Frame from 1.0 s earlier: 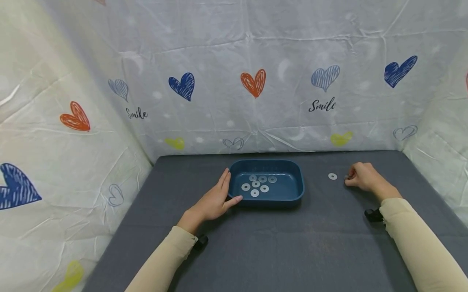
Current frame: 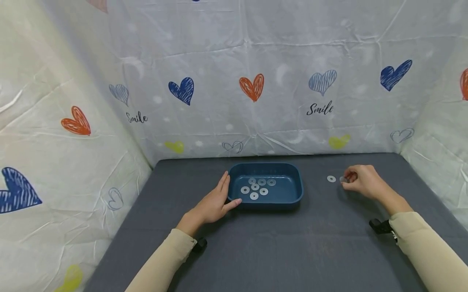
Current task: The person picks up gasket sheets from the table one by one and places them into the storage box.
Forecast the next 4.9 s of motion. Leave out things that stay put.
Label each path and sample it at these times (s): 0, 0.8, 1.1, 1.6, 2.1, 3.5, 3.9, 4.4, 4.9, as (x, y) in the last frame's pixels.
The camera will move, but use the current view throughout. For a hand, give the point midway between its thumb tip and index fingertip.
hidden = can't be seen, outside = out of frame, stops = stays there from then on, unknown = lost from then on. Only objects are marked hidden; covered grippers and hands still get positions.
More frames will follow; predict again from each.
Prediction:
small silver ring gasket: (343, 179) (336, 181) (330, 180) (319, 181) (306, 181) (280, 184) (274, 186) stops
right hand: (325, 180) (318, 181) (313, 181) (303, 182) (291, 181) (263, 183) (258, 187) stops

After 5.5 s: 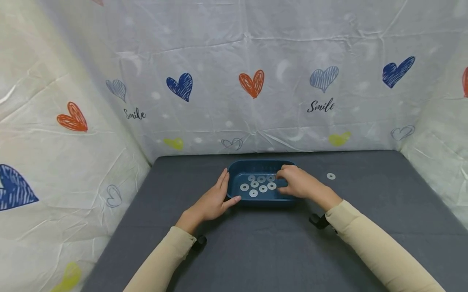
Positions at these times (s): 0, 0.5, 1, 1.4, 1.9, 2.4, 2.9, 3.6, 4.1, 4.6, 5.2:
right hand: (261, 184) (272, 184) (287, 182) (300, 179) (309, 179) (314, 177) (316, 177) (314, 174) stops

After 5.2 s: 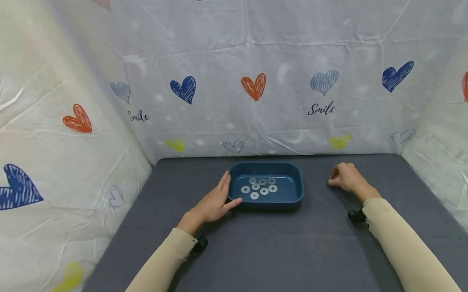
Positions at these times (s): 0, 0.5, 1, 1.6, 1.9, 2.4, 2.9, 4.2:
small silver ring gasket: (330, 178) (331, 174) (331, 176) (325, 178) (321, 178) (315, 179) (310, 181) (284, 185)
right hand: (313, 178) (313, 175) (313, 176) (308, 178) (304, 179) (299, 180) (293, 182) (267, 186)

